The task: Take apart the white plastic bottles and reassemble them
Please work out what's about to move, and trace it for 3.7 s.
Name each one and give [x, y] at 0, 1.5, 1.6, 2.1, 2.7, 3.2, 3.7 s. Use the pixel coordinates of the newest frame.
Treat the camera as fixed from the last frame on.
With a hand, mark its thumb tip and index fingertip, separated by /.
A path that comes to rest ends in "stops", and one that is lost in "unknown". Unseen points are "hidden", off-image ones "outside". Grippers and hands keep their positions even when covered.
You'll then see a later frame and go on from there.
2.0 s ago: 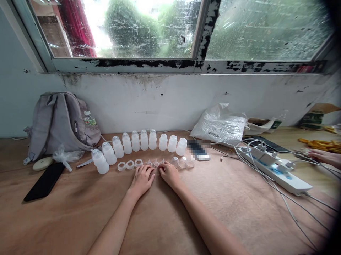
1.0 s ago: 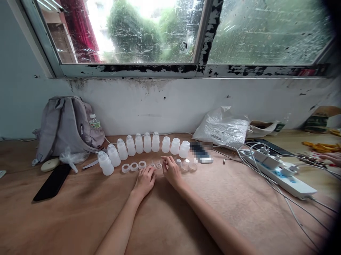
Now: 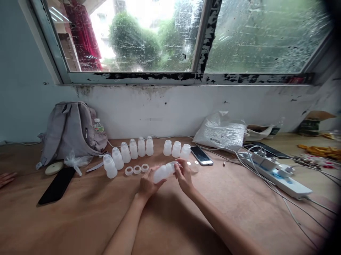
white plastic bottle body: [161, 174] [172, 186] [172, 186] [172, 185] [176, 185] [176, 190] [165, 179]
clear bottle cap: [175, 166] [202, 170] [201, 171] [201, 172] stops
white screw ring: [171, 168] [184, 178] [184, 178] [183, 177] [184, 177] [185, 181] [174, 167]
clear silicone nipple: hidden [187, 175] [188, 175] [187, 173] [187, 175] [187, 175] [177, 163]
left hand: [165, 180]/[159, 166] [177, 185]/[175, 187] [178, 186]/[175, 187] [178, 185]/[175, 185] [179, 191]/[174, 179] [181, 189]/[181, 192] [167, 177]/[169, 182]
right hand: [176, 163]/[174, 162] [195, 162]/[201, 166] [194, 163]/[201, 166] [195, 164]/[202, 166] [182, 165]/[183, 174] [184, 169]/[189, 178] [182, 169]/[183, 171]

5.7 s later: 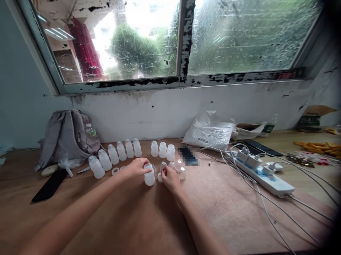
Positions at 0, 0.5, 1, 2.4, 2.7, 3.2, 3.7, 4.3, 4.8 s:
white plastic bottle body: [149, 175] [146, 147] [148, 149] [136, 147] stops
white screw ring: [160, 177] [162, 175] [163, 175] [115, 188] [114, 186] [110, 180] [109, 178] stops
clear silicone nipple: [163, 174] [164, 173] [164, 174] [120, 188] [120, 187] [140, 174] [138, 174] stops
left hand: [151, 168]/[151, 164] [148, 143]/[145, 141] [147, 145]/[148, 142] [121, 195]/[122, 185] [120, 192]/[121, 185] [114, 183]/[114, 175] [114, 181]/[111, 173] [114, 181]/[113, 174] [115, 181]/[114, 173]
right hand: [163, 171]/[162, 173] [161, 174]/[163, 172] [161, 176]/[163, 173] [122, 186]/[123, 190] [123, 187]/[123, 186] [142, 175]/[141, 174] [141, 174]/[141, 173] [140, 175]/[140, 172] [137, 151]/[136, 142]

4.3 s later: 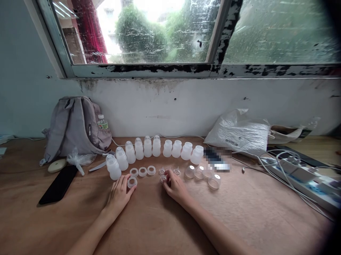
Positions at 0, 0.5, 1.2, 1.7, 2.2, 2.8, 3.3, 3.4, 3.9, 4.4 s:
white plastic bottle body: [156, 148] [156, 148] [157, 149] [149, 188] [149, 202] [141, 205] [134, 209] [133, 210] [141, 212] [139, 210]
clear bottle cap: [157, 138] [157, 138] [161, 143] [167, 179] [165, 192] [164, 195] [160, 207] [160, 210] [166, 206] [166, 205]
white screw ring: [157, 141] [157, 141] [160, 145] [161, 181] [160, 195] [157, 197] [151, 207] [150, 209] [159, 207] [156, 206]
clear silicone nipple: hidden hidden hidden hidden [164, 193] [163, 196] [158, 207] [157, 209] [165, 205] [163, 205]
left hand: [134, 185]/[132, 177] [135, 186]/[134, 176] [137, 188]/[139, 179] [145, 200]/[141, 182] [149, 208]/[150, 193] [146, 197]/[149, 201] [139, 198]/[143, 215] [138, 200]/[141, 218] [148, 203]/[151, 215] [145, 199]/[149, 214]
right hand: [166, 180]/[165, 177] [161, 152]/[159, 140] [157, 150]/[158, 142] [166, 180]/[167, 175] [162, 193]/[160, 189] [162, 199]/[159, 190] [160, 218]/[154, 201] [160, 220]/[153, 203] [160, 203]/[158, 202] [162, 214]/[158, 203]

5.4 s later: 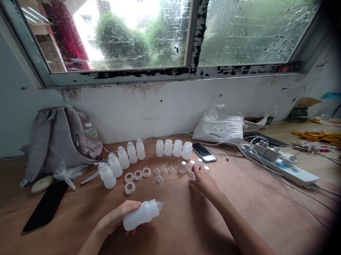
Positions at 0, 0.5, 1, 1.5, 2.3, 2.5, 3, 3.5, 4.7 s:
white plastic bottle body: [138, 216] [140, 208] [150, 210] [146, 210] [145, 208] [143, 201] [145, 193] [151, 149] [151, 149]
white screw ring: [154, 208] [152, 195] [159, 197] [158, 198] [160, 191] [165, 184] [163, 196] [163, 196] [159, 196]
clear silicone nipple: [160, 205] [157, 190] [164, 194] [163, 192] [165, 187] [169, 181] [163, 194] [163, 194] [159, 192]
left hand: [142, 202]/[149, 214] [143, 197]/[149, 202] [151, 216]/[151, 195] [150, 214]/[153, 202] [146, 206]/[152, 203] [144, 200]/[147, 193] [148, 204]/[140, 185] [144, 203]/[139, 184] [146, 206]/[150, 192]
right hand: [194, 180]/[193, 172] [185, 167]/[186, 168] [157, 195]/[161, 198] [164, 200]/[160, 186] [169, 184]/[169, 185] [171, 180]/[171, 182] [159, 188]/[157, 182] [154, 146]/[154, 145] [159, 196]/[157, 195]

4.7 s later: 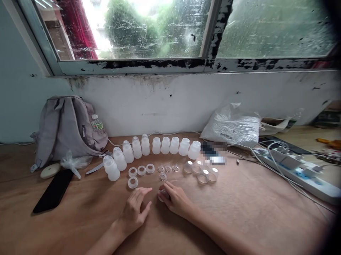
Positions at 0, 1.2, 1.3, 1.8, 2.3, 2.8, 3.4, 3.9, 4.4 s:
white plastic bottle body: [145, 147] [145, 147] [145, 147] [145, 147] [145, 147] [145, 147] [145, 147] [146, 153] [163, 197]
clear bottle cap: [145, 137] [145, 137] [145, 137] [145, 137] [145, 137] [145, 137] [145, 137] [152, 145] [181, 193]
white screw ring: [163, 195] [158, 190] [153, 186] [144, 183] [143, 181] stops
white screw ring: [145, 140] [145, 140] [145, 140] [145, 140] [145, 140] [145, 140] [145, 140] [150, 148] [175, 193]
clear silicone nipple: [163, 191] [165, 190] [167, 185] [172, 177] stops
left hand: [148, 204]/[153, 190] [158, 194]/[157, 184] [154, 190]/[153, 180] [147, 183]/[143, 172] [146, 182]/[138, 169] [146, 182]/[142, 171] [147, 183]/[140, 169] [148, 182]/[140, 167] [166, 207]/[164, 189]
right hand: [163, 195]/[161, 193] [170, 194]/[165, 187] [171, 190]/[167, 182] [176, 179]/[174, 173] [176, 178]/[173, 174] [176, 178]/[174, 172] [153, 150]/[149, 140] [149, 151]/[147, 144] [180, 186]/[181, 193]

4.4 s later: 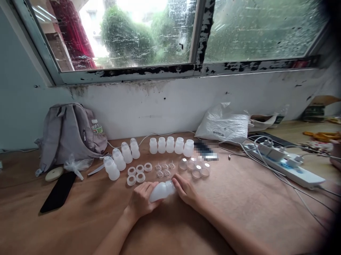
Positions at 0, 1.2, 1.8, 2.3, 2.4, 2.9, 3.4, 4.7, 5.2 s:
white plastic bottle body: [159, 191] [164, 199] [155, 189] [156, 189] [156, 188] [166, 199] [161, 198] [158, 186] [143, 151]
clear bottle cap: [175, 186] [188, 187] [189, 171] stops
white screw ring: [170, 187] [179, 190] [166, 184] [167, 185] [166, 182] [176, 189] [170, 180] [173, 183] [169, 188]
clear silicone nipple: hidden [185, 187] [171, 182] [172, 182] [170, 179] [180, 184] [174, 175] [177, 180] [173, 185]
left hand: [161, 198]/[159, 183] [168, 204]/[168, 198] [156, 192]/[157, 179] [156, 193]/[157, 179] [157, 193]/[156, 179] [171, 206]/[169, 193] [158, 188]/[166, 197] [157, 186]/[157, 179] [147, 147]/[146, 147]
right hand: [173, 179]/[175, 185] [189, 177]/[187, 186] [186, 167]/[187, 164] [185, 167]/[185, 164] [183, 168]/[181, 168] [172, 182]/[179, 191] [178, 173]/[176, 175] [178, 176]/[177, 173] [174, 183]/[171, 181]

